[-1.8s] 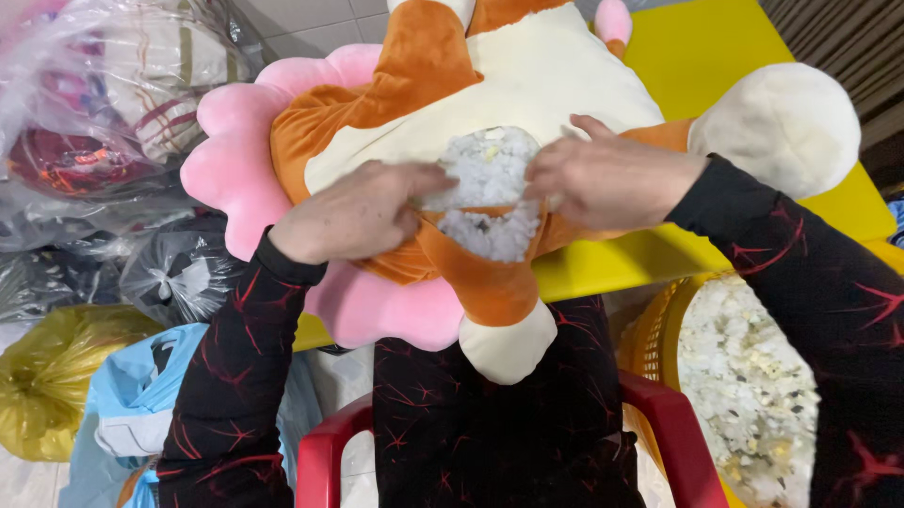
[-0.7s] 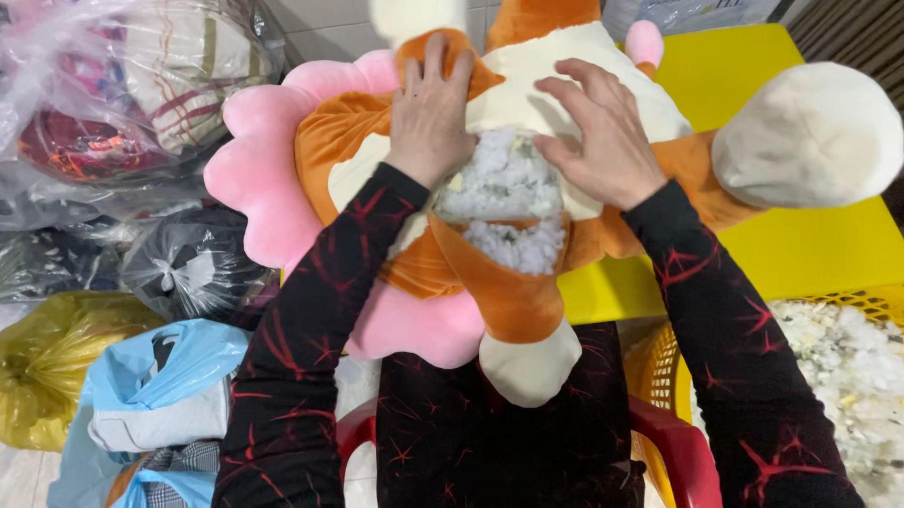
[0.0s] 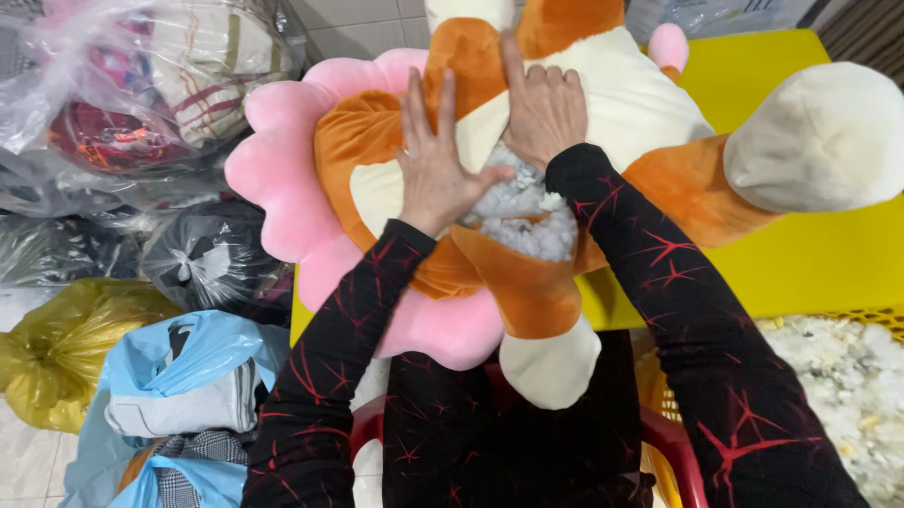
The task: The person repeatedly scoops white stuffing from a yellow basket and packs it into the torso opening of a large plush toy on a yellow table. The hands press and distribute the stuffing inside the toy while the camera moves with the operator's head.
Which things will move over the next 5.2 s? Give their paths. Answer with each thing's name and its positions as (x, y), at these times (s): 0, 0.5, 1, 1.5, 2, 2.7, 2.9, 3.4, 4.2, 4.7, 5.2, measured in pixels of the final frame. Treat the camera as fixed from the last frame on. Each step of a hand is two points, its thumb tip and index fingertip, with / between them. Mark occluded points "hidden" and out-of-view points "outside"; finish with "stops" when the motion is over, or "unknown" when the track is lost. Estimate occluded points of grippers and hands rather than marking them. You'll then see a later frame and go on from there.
handful of white stuffing: hidden hidden hidden hidden hidden hidden hidden hidden hidden (831, 443) (888, 454)
left hand: (513, 171)/(440, 76) (486, 134)/(412, 67) (544, 171)/(542, 78) (541, 98)/(568, 52) (577, 310)/(585, 244) (534, 266)/(533, 256) (522, 270)/(532, 263) (551, 290)/(557, 254) (834, 486)/(889, 451) (818, 477)/(889, 437) (874, 490)/outside
right hand: (498, 107)/(513, 27) (498, 90)/(519, 76) (543, 184)/(587, 68) (597, 171)/(625, 111) (653, 262)/(648, 233) (575, 285)/(583, 276) (602, 278)/(602, 279) (782, 352)/(785, 344) (818, 461)/(903, 442) (829, 433)/(845, 431) (859, 453)/(878, 437)

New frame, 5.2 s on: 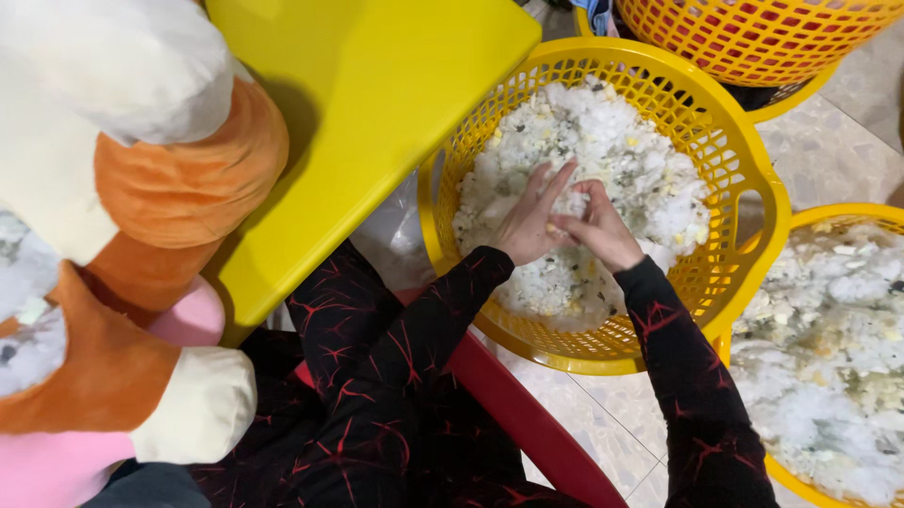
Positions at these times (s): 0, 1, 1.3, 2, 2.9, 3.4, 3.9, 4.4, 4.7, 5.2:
orange and cream plush lion with pink mane: (21, 198) (21, 198) outside outside outside outside outside outside outside outside
handful of white stuffing: (571, 206) outside outside outside outside outside hidden hidden hidden hidden
left hand: (574, 245)/(570, 168) outside outside outside outside (16, 352)/outside outside outside outside outside
right hand: (557, 220)/(567, 192) outside outside outside outside (32, 482)/outside (36, 458)/outside outside outside (329, 246)/(317, 245)

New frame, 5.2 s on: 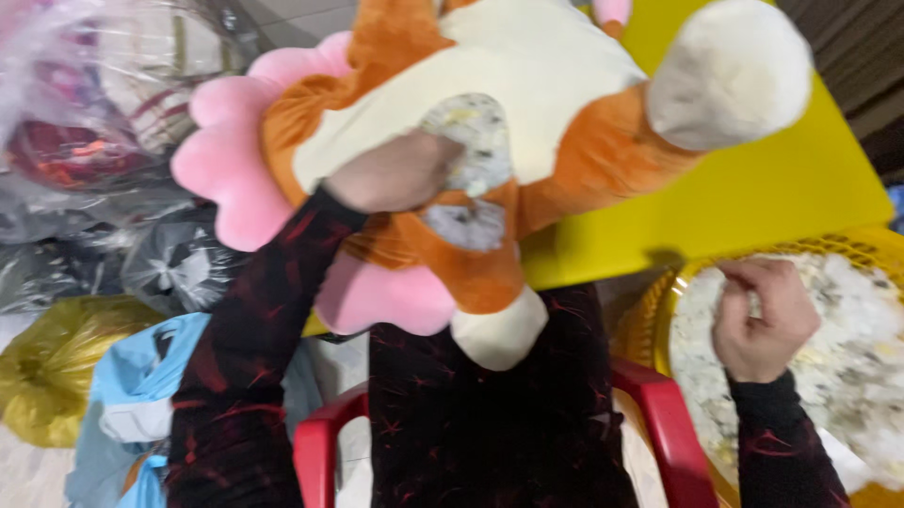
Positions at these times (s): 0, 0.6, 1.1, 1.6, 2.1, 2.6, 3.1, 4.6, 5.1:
orange and cream plush lion with pink mane: (455, 93) (480, 81) (480, 81) (480, 81) (480, 81) (480, 81) (444, 61) (457, 72) (452, 75)
handful of white stuffing: hidden hidden (720, 349) (823, 372) (832, 401) (496, 145) (452, 128) hidden hidden
left hand: (429, 170)/(442, 160) (694, 315)/(722, 292) (749, 350)/(770, 326) (801, 377)/(807, 355) (827, 366)/(856, 366) (467, 103)/(485, 67) (420, 176)/(430, 95) (433, 188)/(444, 180) (398, 203)/(436, 165)
right hand: (731, 276)/(725, 269) (653, 364)/(671, 326) (726, 366)/(725, 338) (817, 408)/(885, 363) (810, 413)/(850, 375) (504, 157)/(490, 114) (477, 120)/(453, 77) (548, 171)/(532, 158) (559, 187)/(506, 141)

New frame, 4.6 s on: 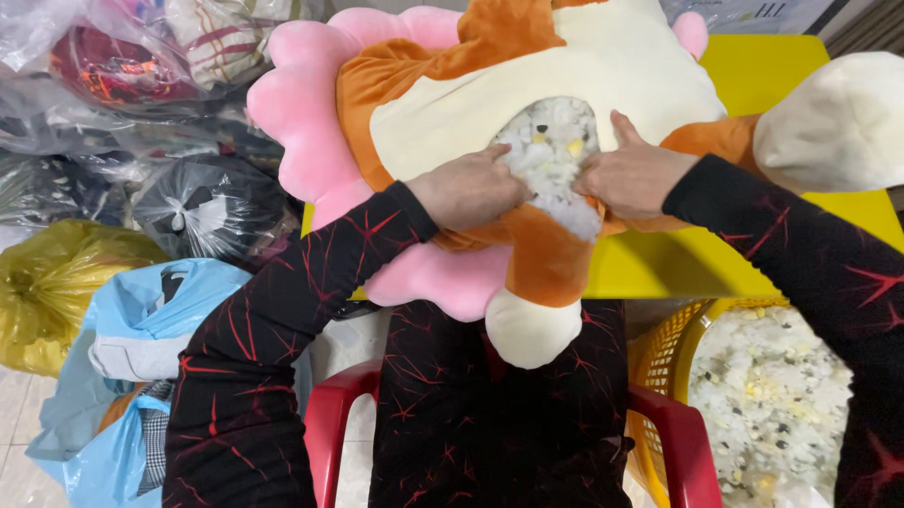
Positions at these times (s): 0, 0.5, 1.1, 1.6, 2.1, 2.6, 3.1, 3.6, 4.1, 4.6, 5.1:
orange and cream plush lion with pink mane: (537, 96) (542, 98) (543, 109) (549, 107) (554, 104) (531, 96) (532, 105) (534, 119) (530, 115) (525, 142) (528, 149)
left hand: (501, 206)/(512, 201) (479, 217)/(525, 187) (537, 139)/(535, 106) (537, 152)/(544, 101) (539, 146)/(546, 99) (539, 297)/(511, 264) (585, 316)/(550, 259) (566, 311)/(531, 265) (519, 193)/(504, 144) (455, 122)/(484, 43) (657, 237)/(664, 172)
right hand: (613, 213)/(598, 197) (634, 234)/(588, 177) (596, 251)/(611, 213) (590, 195)/(585, 167) (625, 232)/(619, 206) (539, 201)/(527, 149) (541, 200)/(554, 195) (537, 205)/(546, 230) (579, 158)/(574, 107) (569, 167)/(608, 85) (759, 376)/(737, 350)

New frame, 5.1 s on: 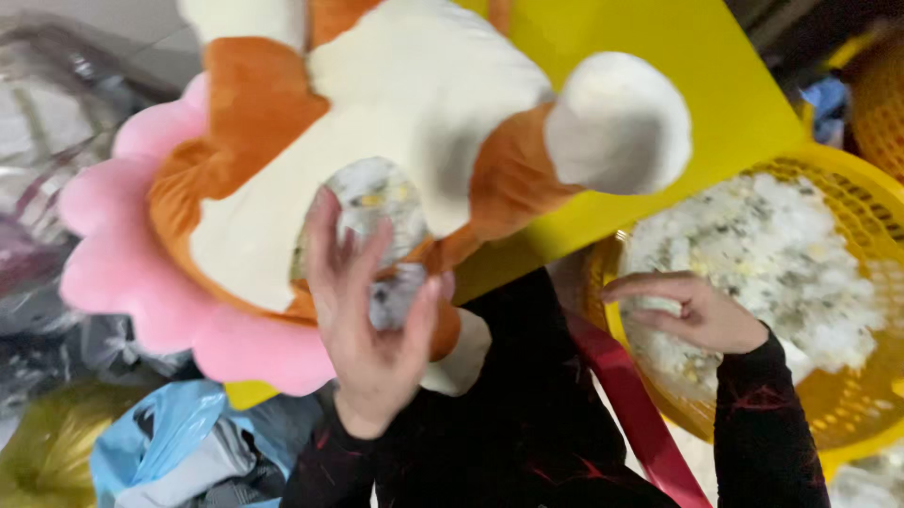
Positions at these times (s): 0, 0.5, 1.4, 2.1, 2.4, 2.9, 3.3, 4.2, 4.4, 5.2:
orange and cream plush lion with pink mane: (353, 158) (353, 158) (353, 158) (353, 158) (353, 158) (355, 159) (367, 163) (371, 163) (378, 163) (399, 161)
handful of white stuffing: hidden hidden (800, 325) (715, 245) (351, 226) (367, 208) (380, 212) hidden hidden hidden
left hand: (431, 284)/(389, 234) (711, 361)/(730, 323) (726, 354)/(732, 327) (618, 381)/(542, 245) (339, 272)/(309, 209) (352, 269)/(345, 205) (381, 245)/(382, 204) (422, 235)/(429, 187) (459, 205)/(459, 199) (474, 181)/(480, 180)
right hand: (634, 316)/(609, 297) (692, 286)/(760, 259) (792, 317)/(804, 311) (744, 264)/(752, 208) (368, 245)/(352, 193) (383, 248)/(373, 197) (383, 220)/(374, 208) (434, 174)/(439, 172) (441, 188)/(439, 179) (459, 169)/(455, 161)

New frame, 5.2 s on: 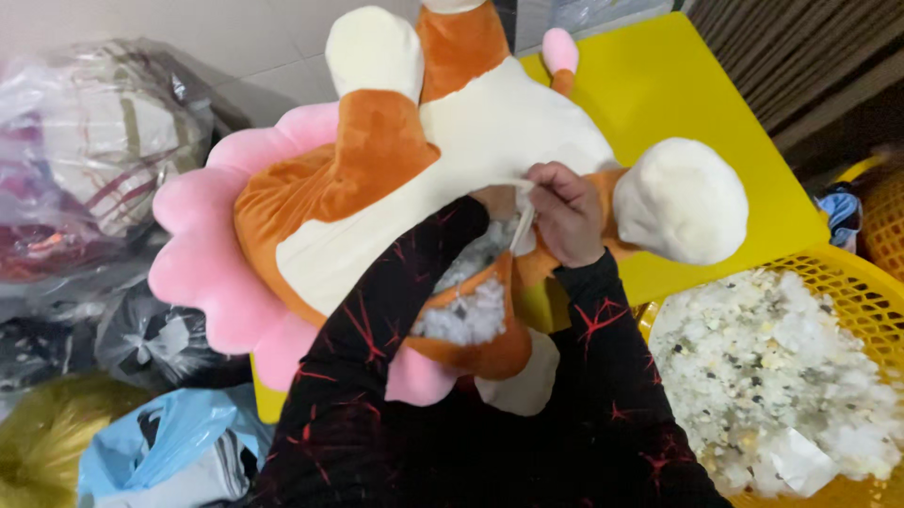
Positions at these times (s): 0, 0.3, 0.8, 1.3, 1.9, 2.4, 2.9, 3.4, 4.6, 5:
orange and cream plush lion with pink mane: (452, 186) (425, 183) (429, 204) (434, 200) (442, 217) (440, 207) (429, 205) (430, 193) (451, 173) (440, 173)
left hand: (529, 210)/(534, 209) (476, 260)/(490, 216) (473, 226)/(457, 187) (545, 158)/(501, 85) (538, 183)/(475, 101) (540, 170)/(481, 93) (445, 213)/(455, 180) (396, 207)/(397, 163) (427, 125)/(439, 96) (411, 260)/(428, 236)
right hand: (532, 196)/(530, 188) (504, 199)/(507, 194) (486, 238)/(486, 189) (616, 86)/(601, 85) (546, 122)/(533, 100) (597, 119)/(588, 119) (644, 245)/(649, 224) (437, 223)/(436, 191) (452, 204)/(454, 194) (513, 266)/(477, 246)

